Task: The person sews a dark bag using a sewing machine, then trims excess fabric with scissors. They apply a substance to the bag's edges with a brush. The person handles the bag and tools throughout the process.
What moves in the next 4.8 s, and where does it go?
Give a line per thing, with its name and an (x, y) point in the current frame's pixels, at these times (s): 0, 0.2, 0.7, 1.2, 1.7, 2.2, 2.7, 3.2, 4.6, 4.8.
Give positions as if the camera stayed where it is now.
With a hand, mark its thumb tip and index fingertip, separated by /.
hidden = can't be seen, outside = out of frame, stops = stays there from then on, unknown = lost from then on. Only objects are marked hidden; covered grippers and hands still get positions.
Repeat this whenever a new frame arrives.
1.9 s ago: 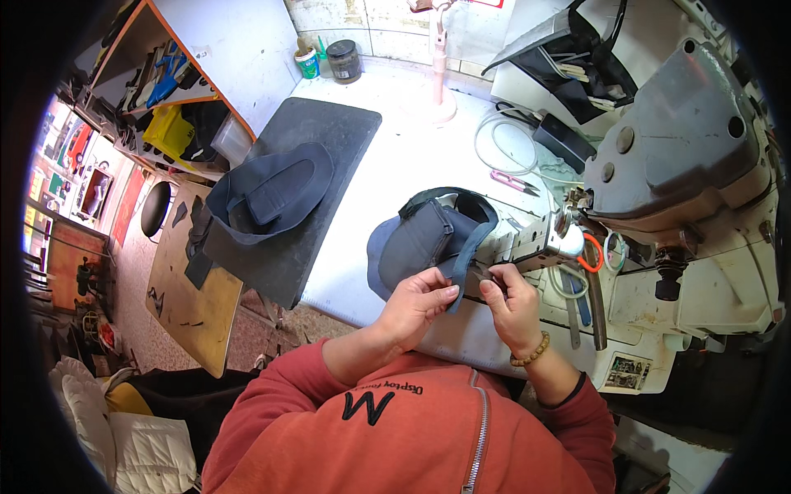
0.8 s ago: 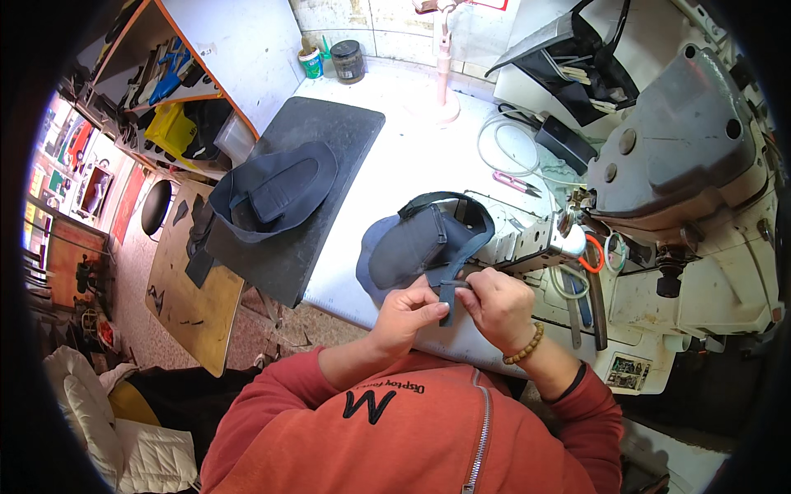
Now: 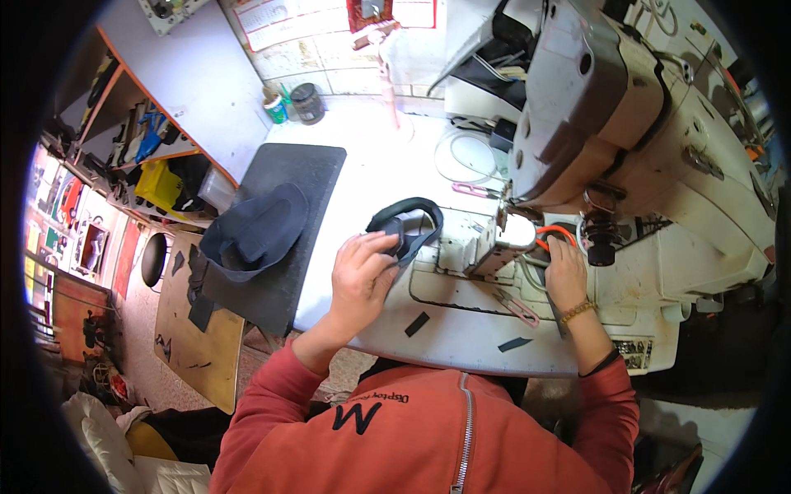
dark navy fabric shoe upper: (405, 230) (411, 286) (448, 345) (430, 335) (439, 329) (439, 327) (453, 324) (452, 334) stops
large orange-handled scissors: (550, 240) (547, 240) (566, 309) (476, 292) (507, 327) (505, 330) (509, 333) (507, 338) (512, 335) (511, 333)
left hand: (393, 270)/(391, 263) (384, 266)/(389, 261) (446, 319)/(454, 318) (446, 330)/(450, 311) (435, 316)/(437, 312) (430, 320)/(429, 310) (430, 325)/(430, 314) (435, 320)/(437, 314) (437, 322)/(441, 319) (438, 323)/(441, 319)
right hand: (557, 261)/(552, 239) (549, 265)/(542, 238) (552, 332)/(570, 293) (460, 330)/(481, 283) (497, 363)/(510, 320) (504, 367)/(512, 324) (511, 369)/(517, 328) (502, 374)/(508, 339) (509, 372)/(518, 336) (511, 369)/(523, 335)

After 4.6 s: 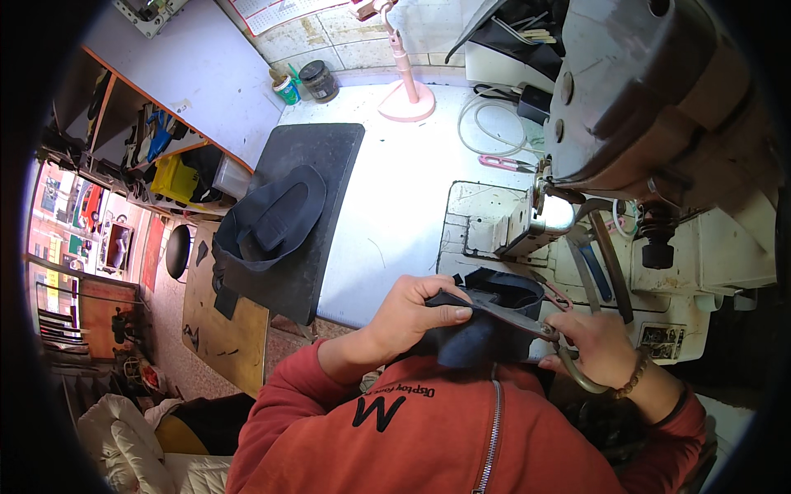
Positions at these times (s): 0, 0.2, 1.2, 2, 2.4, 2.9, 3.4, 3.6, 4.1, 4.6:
dark navy fabric shoe upper: (482, 324) (483, 326) (461, 337) (423, 243) (432, 237) (424, 243) (421, 257) (420, 263) (418, 259) (417, 274)
large orange-handled scissors: (548, 332) (547, 330) (563, 312) (597, 302) (598, 291) (536, 310) (487, 266) (480, 271) (467, 250) (475, 263)
left hand: (466, 313)/(470, 310) (467, 315)/(471, 310) (472, 315)/(477, 311) (380, 277)/(389, 273) (427, 261)/(427, 245) (400, 219)/(398, 219) (406, 236)/(399, 237) (412, 241)/(406, 241) (432, 262)/(426, 227) (422, 236)/(423, 242)
right hand: (542, 365)/(552, 327) (543, 362)/(557, 326) (587, 306)/(571, 285) (588, 313)/(610, 289) (591, 303)/(613, 276) (550, 326)/(551, 295) (508, 279)/(506, 252) (502, 280)/(499, 258) (465, 278)/(477, 255) (465, 288)/(466, 266)

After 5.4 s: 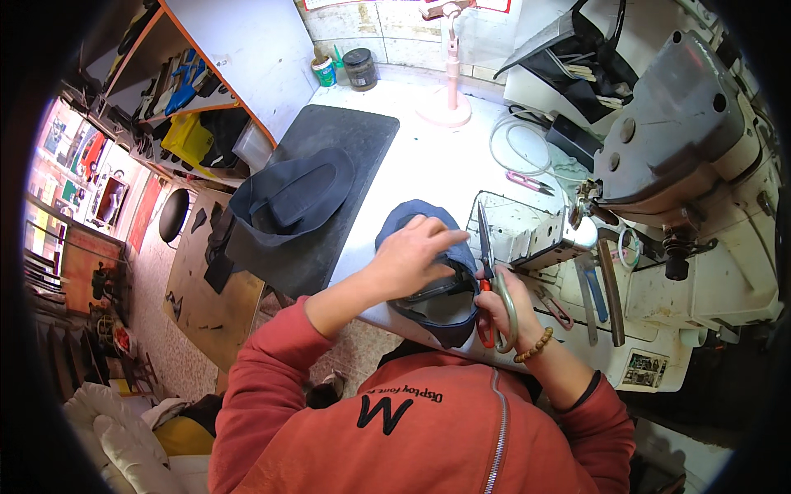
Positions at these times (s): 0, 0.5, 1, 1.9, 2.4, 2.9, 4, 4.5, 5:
dark navy fabric shoe upper: (433, 278) (429, 274) (424, 275) (417, 274) (417, 274) (420, 254) (455, 226) (453, 266) (453, 254)
large orange-handled scissors: (488, 274) (490, 275) (486, 315) (584, 345) (560, 339) (612, 266) (616, 279) stops
left hand: (448, 257)/(449, 247) (425, 244)/(424, 247) (422, 259)/(419, 258) (369, 291)/(356, 267) (361, 276)/(356, 282) (385, 239)/(373, 222) (418, 247)/(418, 240) (435, 228)/(451, 232) (391, 246)/(389, 196)
right hand: (478, 297)/(478, 278) (477, 293)/(478, 277) (497, 314)/(487, 336) (565, 366)/(586, 337) (543, 359)/(565, 329) (605, 293)/(622, 267) (582, 295)/(587, 278) (505, 284)/(543, 265) (515, 261)/(513, 236)

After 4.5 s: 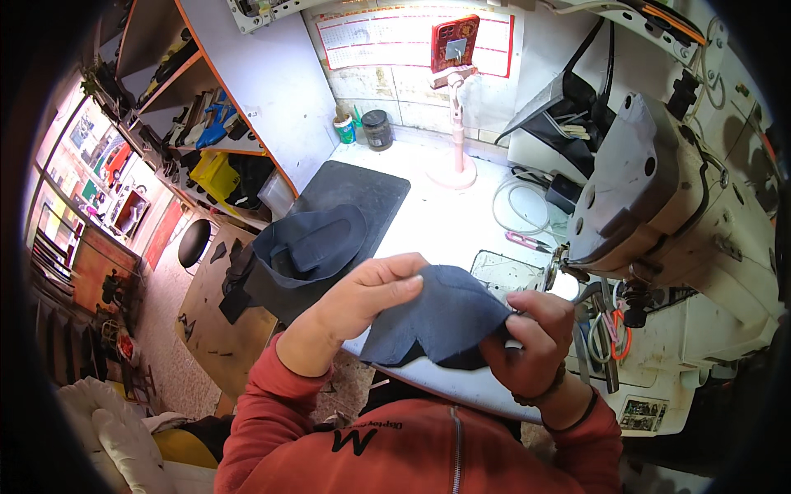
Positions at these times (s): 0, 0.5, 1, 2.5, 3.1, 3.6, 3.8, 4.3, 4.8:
dark navy fabric shoe upper: (435, 316) (440, 307) (439, 293) (392, 331) stops
dark navy fabric shoe upper: (310, 246) (310, 246) (316, 244) (332, 220) stops
glass glue jar: (377, 132) (377, 132) (377, 132) (445, 230) (456, 239) (460, 248) stops
round black jar lid: (374, 117) (374, 117) (374, 117) (447, 213) (447, 221) (425, 226) (418, 227) stops
left hand: (422, 284)/(437, 288) (392, 298)/(391, 255) (277, 241)/(275, 228) (439, 235)/(448, 200) (466, 243)/(467, 222) (440, 222)/(429, 202) (411, 169)/(405, 158) (337, 107)/(333, 110) (321, 125)/(315, 127)
right hand: (479, 332)/(506, 317) (494, 314)/(492, 292) (476, 346)/(475, 327) (470, 333)/(481, 306) (434, 250)/(457, 228) (437, 259)/(476, 235) (437, 263)/(476, 238) stops

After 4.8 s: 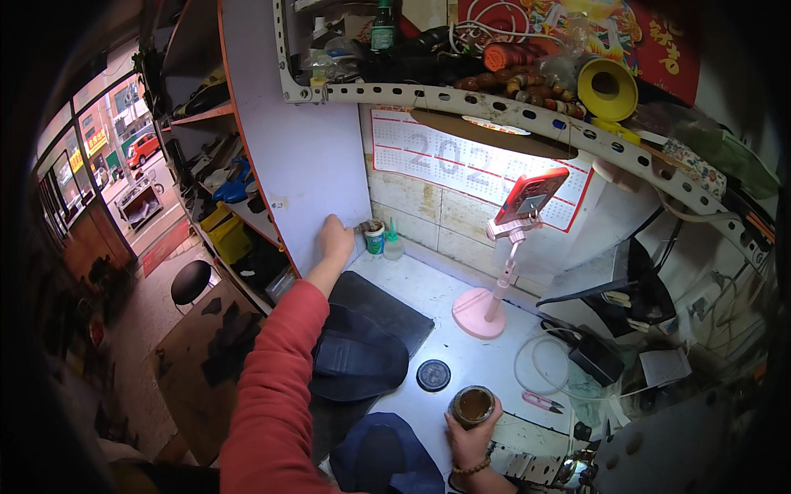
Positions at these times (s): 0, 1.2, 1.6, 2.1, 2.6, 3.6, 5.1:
dark navy fabric shoe upper: (384, 457) (384, 457) (384, 457) (384, 457) (384, 457) (384, 457) (399, 445)
wooden-handled glue brush: hidden (346, 222) (411, 295) (377, 291) (378, 331) hidden (497, 410)
left hand: (349, 227)/(342, 226) (359, 246)/(361, 251) (424, 312)/(430, 322) (395, 309)/(393, 317) (403, 364)/(407, 374) (327, 467)/(313, 453) (400, 468)/(417, 450)
right hand: (446, 417)/(490, 395) (447, 408)/(492, 388) outside outside outside unknown

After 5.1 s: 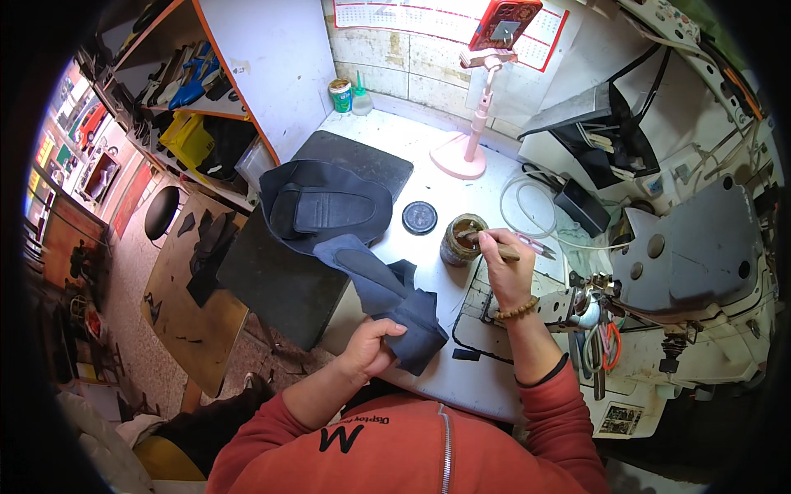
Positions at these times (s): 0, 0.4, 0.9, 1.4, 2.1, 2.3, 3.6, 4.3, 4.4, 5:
dark navy fabric shoe upper: (393, 303) (396, 305) (387, 305) (390, 316) (394, 321) (393, 321) (398, 318) (396, 318) (396, 316) (366, 308)
wooden-handled glue brush: (491, 245) (499, 246) (479, 308) (487, 323) (489, 327) (479, 333) (486, 334) (479, 327) (483, 329) (487, 243)
left hand: (399, 324)/(413, 303) (400, 316)/(407, 297) (399, 324)/(397, 290) (402, 334)/(392, 289) (403, 337)/(398, 292) (402, 336)/(397, 291) (392, 321)/(411, 315) (390, 314)/(408, 310) (387, 313)/(404, 308) (344, 319)/(368, 291)
right hand: (482, 235)/(481, 237) (525, 231)/(500, 238) (510, 311)/(490, 306) (496, 330)/(483, 325) (509, 331)/(494, 326) (501, 339)/(485, 335) (525, 339)/(495, 330) (512, 326)/(486, 323) (508, 330)/(483, 328) (479, 246)/(480, 237)

